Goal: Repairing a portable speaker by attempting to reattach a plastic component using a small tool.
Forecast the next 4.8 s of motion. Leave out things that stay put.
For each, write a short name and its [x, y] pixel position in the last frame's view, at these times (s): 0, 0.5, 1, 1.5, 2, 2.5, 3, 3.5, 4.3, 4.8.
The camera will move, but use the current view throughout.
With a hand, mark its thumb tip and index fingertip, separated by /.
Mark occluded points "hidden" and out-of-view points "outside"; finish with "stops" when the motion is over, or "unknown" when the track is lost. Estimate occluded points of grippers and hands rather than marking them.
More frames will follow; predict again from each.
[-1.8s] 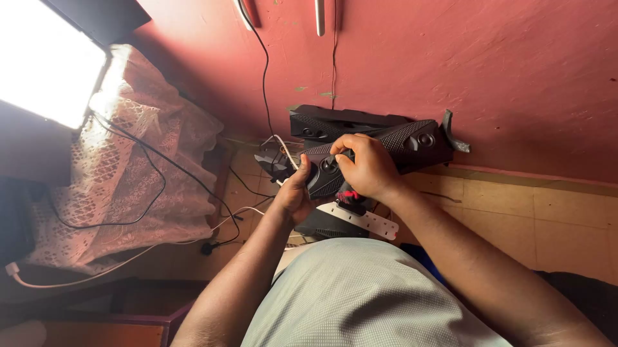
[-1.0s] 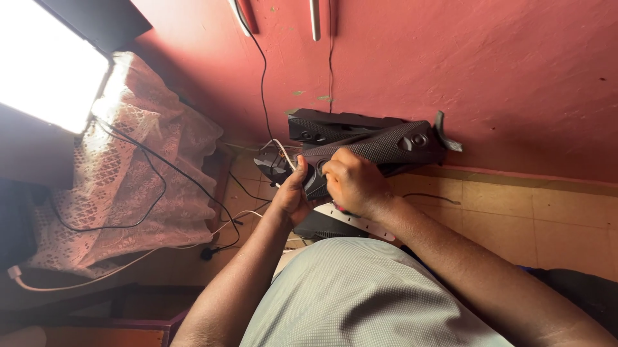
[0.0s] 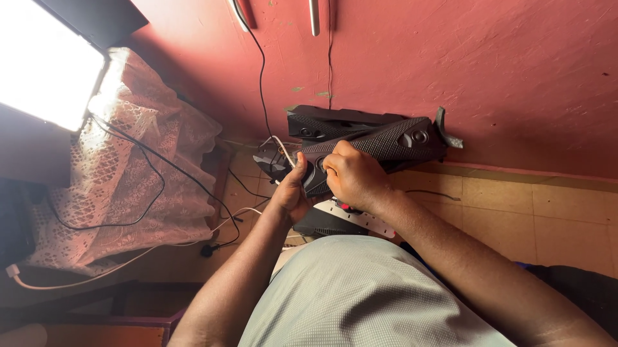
black and red cloth: [346, 207] [340, 228] [345, 206] [341, 205] [342, 195] [347, 190] [341, 199] [350, 202] [344, 204] [345, 191]
right hand: [331, 171]/[328, 170] [315, 197]/[314, 197] [334, 173]/[330, 167] [333, 171]/[323, 171] [337, 156]/[337, 153] [336, 155]/[331, 157] [330, 158]/[329, 157] [337, 172]/[331, 172] [336, 164]/[334, 165] [337, 157]/[333, 158]

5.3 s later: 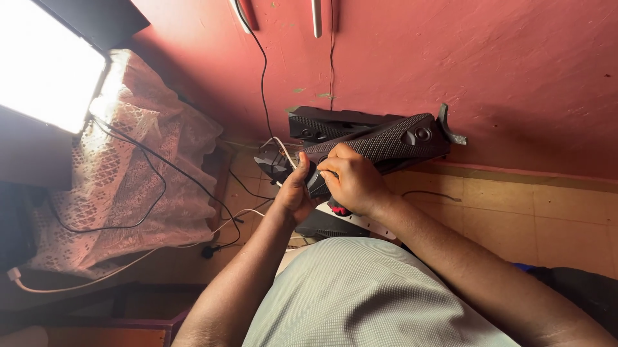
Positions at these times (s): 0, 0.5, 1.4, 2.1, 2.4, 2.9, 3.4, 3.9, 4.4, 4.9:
black and red cloth: [338, 208] [349, 205] [336, 221] [344, 203] [340, 205] [341, 202] [336, 213] [332, 232] [334, 230] [359, 171]
left hand: [299, 155]/[325, 160] [301, 154]/[330, 158] [299, 155]/[326, 160] [301, 155]/[329, 160] [301, 155]/[327, 159] [303, 155]/[328, 160] [301, 157]/[327, 161] [295, 151]/[325, 160] [295, 153]/[323, 161] [316, 169]/[332, 165]
right hand: [326, 173]/[322, 169] [339, 171]/[339, 168] [323, 187]/[319, 187] [337, 163]/[339, 161] [332, 167]/[335, 168] [335, 166]/[333, 160] [323, 178]/[322, 176] [310, 202]/[308, 197] [311, 202]/[307, 195] [373, 146]/[367, 137]

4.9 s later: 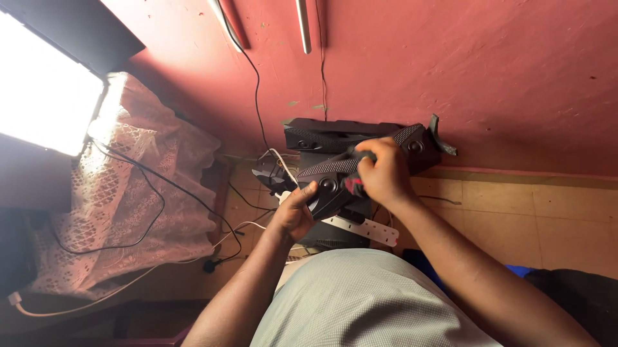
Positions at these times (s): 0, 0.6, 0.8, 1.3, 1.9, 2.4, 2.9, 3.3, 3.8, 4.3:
black and red cloth: [355, 183] [361, 186] [346, 207] [334, 207] [344, 209] [341, 197] [341, 185] [337, 197] [343, 186] [364, 162]
left hand: [312, 183]/[328, 178] [322, 196]/[328, 180] [319, 197]/[327, 181] [319, 196]/[324, 181] [316, 192]/[325, 179] [315, 189]/[327, 177] [309, 184]/[332, 178] [308, 185]/[329, 177] [306, 179]/[328, 175] [311, 184]/[329, 178]
right hand: [367, 157]/[361, 149] [367, 155]/[356, 157] [342, 168]/[331, 170] [328, 181]/[320, 175] [341, 176]/[338, 169] [346, 165]/[348, 158] [344, 176]/[376, 141] [342, 179]/[337, 163] [332, 206]/[341, 166] [362, 166]/[368, 152]

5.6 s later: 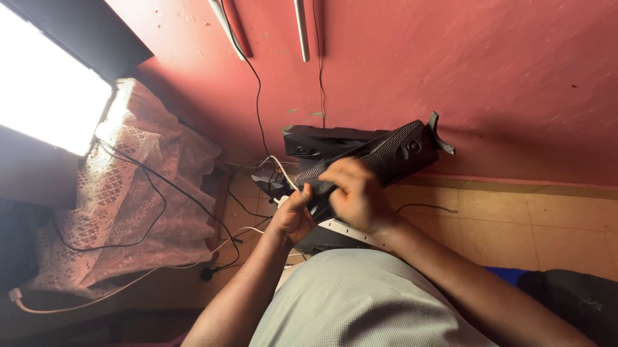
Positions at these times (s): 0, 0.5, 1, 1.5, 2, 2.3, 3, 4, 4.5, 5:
black textured tower speaker with stand: [368, 169] [371, 172] [370, 179] [371, 185] [374, 189] [371, 191] [374, 189] [368, 187] [368, 189] [361, 193]
black and red cloth: [324, 193] [317, 192] [313, 192] [316, 197] [313, 197] [337, 181] [308, 196] [306, 194] [302, 188] [339, 169]
left hand: [306, 185]/[323, 182] [322, 205]/[327, 183] [317, 205]/[326, 188] [321, 216]/[326, 183] [322, 218]/[327, 191] [323, 218]/[331, 182] [321, 216]/[329, 196] [311, 209]/[323, 191] [305, 203]/[319, 187] [300, 200]/[318, 191]
right hand: [342, 188]/[326, 176] [340, 190]/[321, 184] [338, 195]/[318, 192] [335, 191]/[316, 182] [327, 193]/[307, 186] [346, 177]/[329, 171] [316, 193]/[298, 188] [318, 194]/[296, 186] [308, 189]/[303, 174] [340, 174]/[336, 166]

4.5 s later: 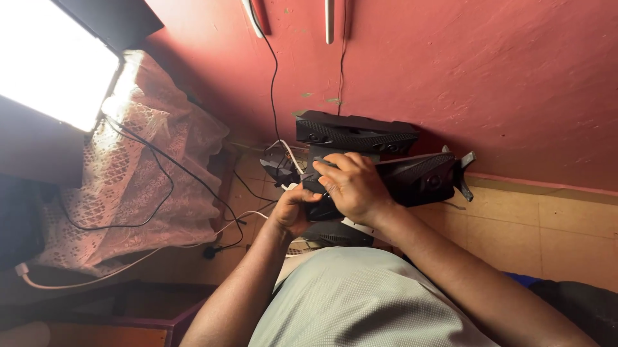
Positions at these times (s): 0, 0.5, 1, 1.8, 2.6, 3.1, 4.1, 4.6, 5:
black textured tower speaker with stand: [382, 186] [375, 189] [376, 193] [369, 200] [368, 193] [366, 189] [362, 165] [379, 156] [374, 160]
black and red cloth: [315, 180] [354, 163] [365, 167] [331, 171] [357, 164] [362, 159] [380, 112] [424, 127] [395, 132]
left hand: [316, 196]/[331, 180] [312, 192]/[330, 184] [310, 192]/[330, 185] [320, 190]/[325, 187] [316, 187]/[320, 185] [315, 186]/[319, 186] [311, 172]/[319, 165] [332, 168]/[335, 161] [328, 170]/[332, 163]
right hand: [322, 181]/[317, 165] [355, 168]/[351, 159] [364, 178]/[353, 165] [326, 180]/[322, 168] [357, 177]/[351, 160] [369, 168]/[357, 152] [387, 124]/[374, 107] [429, 132]/[429, 113] [394, 144]/[397, 125]

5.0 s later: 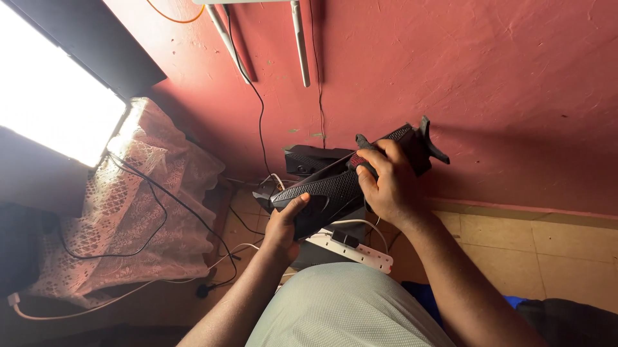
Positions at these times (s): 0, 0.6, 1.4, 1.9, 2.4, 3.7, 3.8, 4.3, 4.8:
black and red cloth: [361, 160] [362, 156] [339, 177] [366, 153] [335, 178] [316, 192] [327, 189] [338, 196] [358, 200]
right hand: [361, 170]/[361, 153] [363, 152]/[363, 152] [349, 174]/[339, 175] [367, 144]/[366, 133] [343, 178]/[332, 173] [312, 181]/[306, 173] [328, 174]/[323, 165] [345, 175]/[333, 168] [364, 169]/[350, 165]

